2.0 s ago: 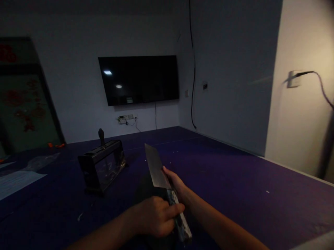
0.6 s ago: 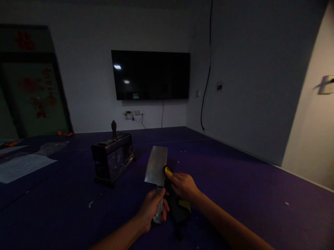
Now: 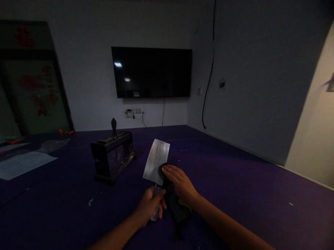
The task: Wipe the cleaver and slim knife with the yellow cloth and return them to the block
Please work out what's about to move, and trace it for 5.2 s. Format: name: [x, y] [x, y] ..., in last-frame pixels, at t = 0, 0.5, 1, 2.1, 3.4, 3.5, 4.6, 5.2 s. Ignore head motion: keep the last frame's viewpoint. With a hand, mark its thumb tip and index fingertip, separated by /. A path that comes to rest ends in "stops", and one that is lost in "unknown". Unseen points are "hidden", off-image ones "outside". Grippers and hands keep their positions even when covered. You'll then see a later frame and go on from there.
steel cleaver with patterned handle: [156, 171] [156, 174] [155, 175] [160, 176] [161, 174] [161, 174] [164, 179] [164, 179]
yellow and dark gray cloth: [176, 201] [176, 204] [176, 205] [179, 205] [178, 207] [178, 207] [186, 191] [186, 192]
left hand: [166, 188]/[164, 193] [167, 190]/[164, 195] [165, 190]/[163, 196] [172, 202]/[166, 198] [172, 202]/[168, 201] [172, 202]/[167, 201] [171, 210]/[169, 204] [171, 211]/[170, 204]
right hand: [174, 180]/[161, 171] [172, 184]/[159, 176] [170, 185]/[159, 181] [175, 184]/[162, 179] [171, 190]/[159, 186] [171, 190]/[159, 185] [190, 168]/[178, 155] [189, 169]/[179, 156]

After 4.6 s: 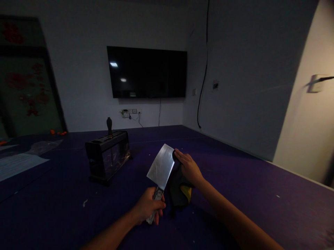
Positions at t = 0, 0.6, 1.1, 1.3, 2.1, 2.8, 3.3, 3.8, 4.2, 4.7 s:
yellow and dark gray cloth: [181, 187] [180, 189] [180, 190] [179, 190] [174, 200] [174, 201] [176, 196] [173, 202] [178, 194] [179, 189]
right hand: [184, 165]/[173, 153] [183, 166]/[174, 154] [181, 166]/[174, 157] [180, 168]/[172, 159] [165, 183]/[154, 178] [163, 181]/[154, 175] [167, 175]/[160, 164] [162, 189]/[151, 183] [173, 170]/[163, 162] [185, 164]/[174, 152]

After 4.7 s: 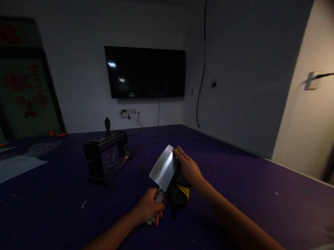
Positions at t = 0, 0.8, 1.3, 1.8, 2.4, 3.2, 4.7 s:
steel cleaver with patterned handle: [162, 178] [163, 173] [163, 172] [164, 177] [166, 171] stops
yellow and dark gray cloth: [180, 188] [175, 197] [172, 204] [180, 195] [175, 203] stops
right hand: [185, 163]/[173, 151] [167, 178]/[156, 172] [160, 189]/[150, 184] [174, 169]/[163, 162] [162, 184]/[152, 178] [165, 183]/[153, 177] [163, 185]/[152, 179]

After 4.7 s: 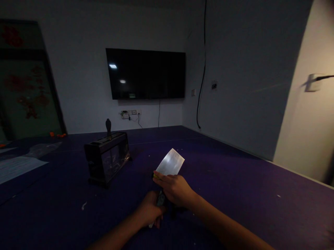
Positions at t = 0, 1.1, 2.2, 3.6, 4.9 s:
steel cleaver with patterned handle: [167, 172] [168, 181] [163, 173] [159, 178] [162, 179]
yellow and dark gray cloth: [175, 206] [185, 190] [174, 205] [177, 198] [184, 191]
right hand: [163, 187]/[152, 181] [187, 161]/[178, 152] [163, 189]/[152, 184] [172, 178]/[160, 171] [184, 165]/[176, 157]

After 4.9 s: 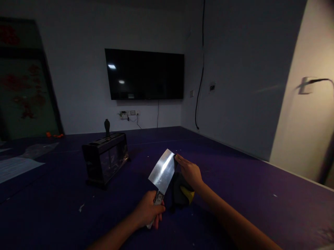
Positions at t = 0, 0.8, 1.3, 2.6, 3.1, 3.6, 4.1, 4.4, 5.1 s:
steel cleaver with patterned handle: [160, 180] [156, 175] [157, 178] [149, 175] [147, 175] [144, 169] [161, 171] [162, 172] [161, 175]
yellow and dark gray cloth: [182, 191] [172, 205] [180, 195] [173, 203] [175, 200] [179, 193] [177, 194] [177, 197] [178, 197]
left hand: [164, 210]/[164, 204] [164, 203]/[162, 202] [165, 205]/[162, 202] [162, 195]/[159, 197] [151, 185]/[157, 193] [153, 186]/[151, 190] [156, 189]/[148, 187] [159, 191]/[150, 185] [160, 190]/[160, 197]
right hand: [183, 166]/[175, 158] [162, 191]/[150, 189] [175, 173]/[164, 166] [162, 191]/[150, 186] [165, 185]/[154, 180] [175, 172]/[165, 165] [177, 163]/[171, 172] [171, 164]/[172, 174] [171, 165]/[172, 174]

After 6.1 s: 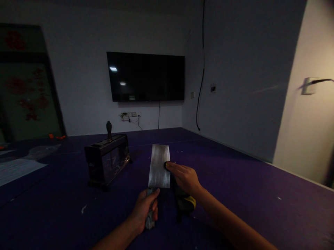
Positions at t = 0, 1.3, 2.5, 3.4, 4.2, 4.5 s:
steel cleaver with patterned handle: [158, 176] [159, 176] [156, 175] [162, 179] [164, 179] [161, 178]
left hand: [159, 187]/[154, 206] [159, 187]/[154, 204] [156, 184]/[152, 203] [162, 191]/[156, 198] [165, 194]/[160, 199] [162, 191]/[155, 201]
right hand: [176, 172]/[165, 168] [176, 172]/[166, 168] [170, 182]/[161, 181] [181, 168]/[172, 161] [183, 168]/[174, 160] [176, 173]/[167, 168]

